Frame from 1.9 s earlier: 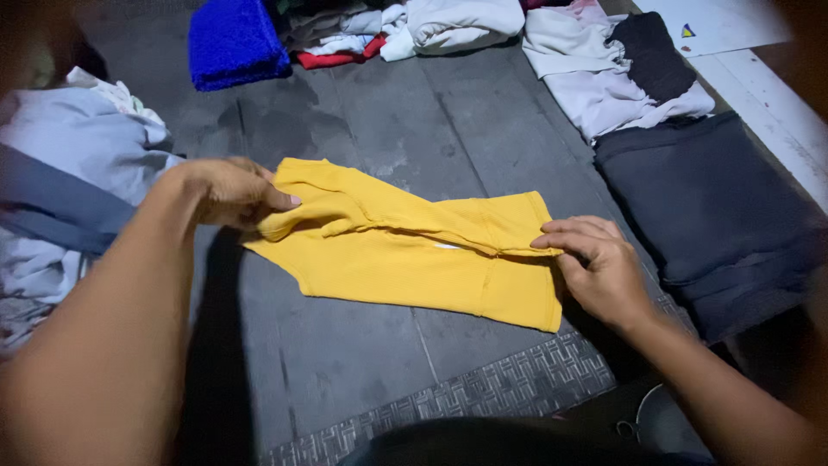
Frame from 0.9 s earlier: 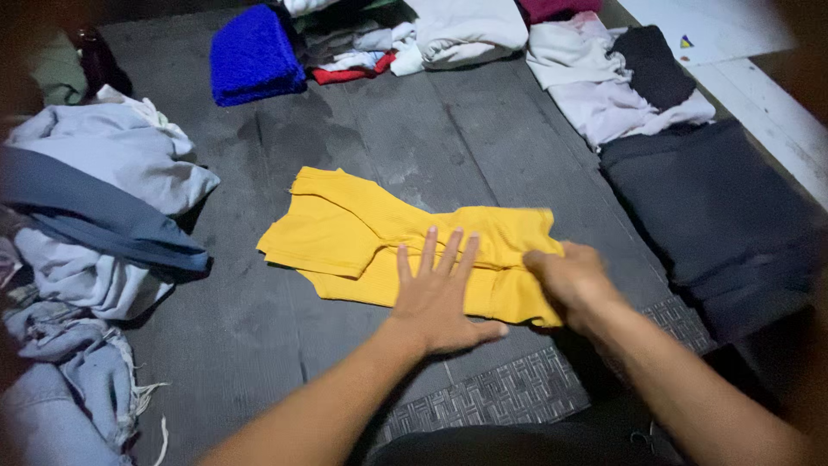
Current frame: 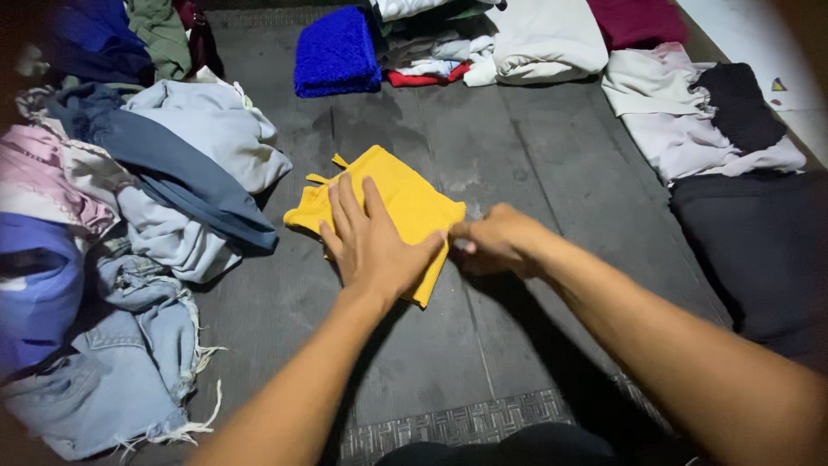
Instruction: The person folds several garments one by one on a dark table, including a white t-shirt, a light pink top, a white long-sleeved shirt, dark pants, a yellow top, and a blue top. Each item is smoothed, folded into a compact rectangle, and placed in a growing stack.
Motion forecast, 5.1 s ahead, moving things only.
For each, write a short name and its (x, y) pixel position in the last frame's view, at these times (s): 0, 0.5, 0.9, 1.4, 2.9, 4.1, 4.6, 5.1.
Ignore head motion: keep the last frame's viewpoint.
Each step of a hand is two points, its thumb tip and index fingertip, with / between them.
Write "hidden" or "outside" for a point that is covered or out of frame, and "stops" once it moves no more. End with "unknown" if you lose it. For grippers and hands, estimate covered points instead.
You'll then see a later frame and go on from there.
yellow top: (395, 214) (386, 226) (386, 231) (390, 234) (446, 170) (494, 221) (629, 127) (619, 42)
left hand: (423, 232)/(352, 177) (336, 227)/(335, 248) (333, 264)/(337, 291) (326, 233)/(318, 264) (422, 158)/(454, 141) (492, 243)/(502, 239) (555, 184)/(575, 199) (567, 180)/(577, 188)
right hand: (453, 230)/(461, 246) (429, 191)/(436, 202) (444, 194)/(451, 219) (438, 180)/(446, 175) (512, 209)/(471, 236) (581, 230)/(519, 216) (712, 100)/(675, 91) outside

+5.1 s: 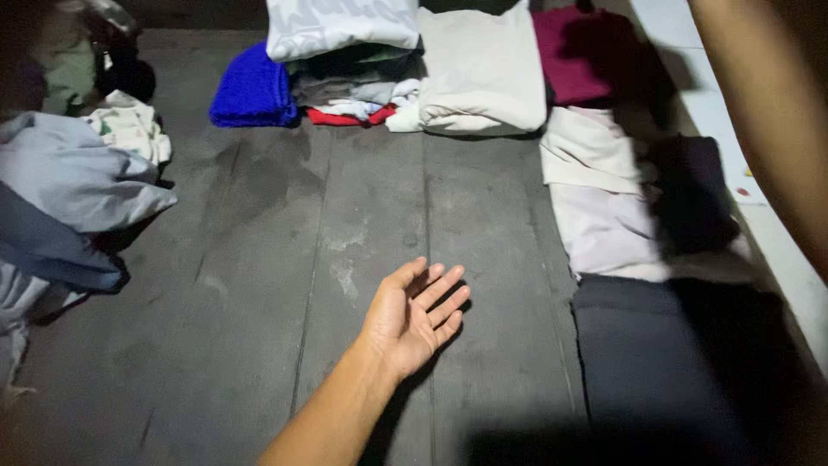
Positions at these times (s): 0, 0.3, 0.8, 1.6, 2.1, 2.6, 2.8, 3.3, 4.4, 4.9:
yellow top: (585, 92) (592, 40) stops
slate blue top: (49, 246) (49, 246) (49, 246) (49, 246) outside outside (118, 257) (336, 245) (429, 278) (423, 299)
pale blue-grey garment: (78, 171) (78, 171) (78, 171) (78, 171) (78, 171) (49, 208) (34, 226) outside outside outside
left hand: (421, 261)/(439, 269) (413, 256)/(429, 263) (349, 288)/(363, 293) outside/(3, 356) outside outside/(7, 235) (25, 185)/(84, 192) (164, 252)/(193, 260) (327, 242)/(317, 217) (366, 293)/(363, 279)
right hand: (649, 48)/(626, 45) (624, 91)/(612, 89) (537, 145)/(531, 142) (119, 220)/(128, 224) (2, 216)/(31, 155) outside (140, 232)/(126, 206) (581, 227)/(562, 218) (494, 240)/(511, 235) (521, 210)/(539, 198)

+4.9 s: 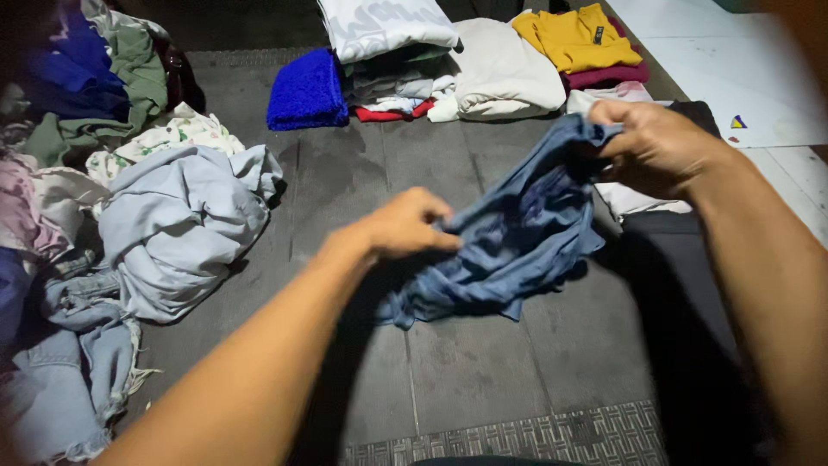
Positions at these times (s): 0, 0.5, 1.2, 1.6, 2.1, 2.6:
slate blue top: (511, 239) (466, 264) (442, 262) (437, 248) (436, 265) (471, 259)
left hand: (451, 248)/(442, 240) (373, 242)/(358, 241) (315, 242)/(280, 236) (300, 204)/(284, 209) (434, 189)/(446, 200) (393, 231)/(392, 212)
right hand: (584, 155)/(602, 141) (606, 148)/(605, 133) (578, 208)/(559, 203) (581, 186)/(568, 183) (432, 219)/(436, 185) (492, 200)/(474, 177)

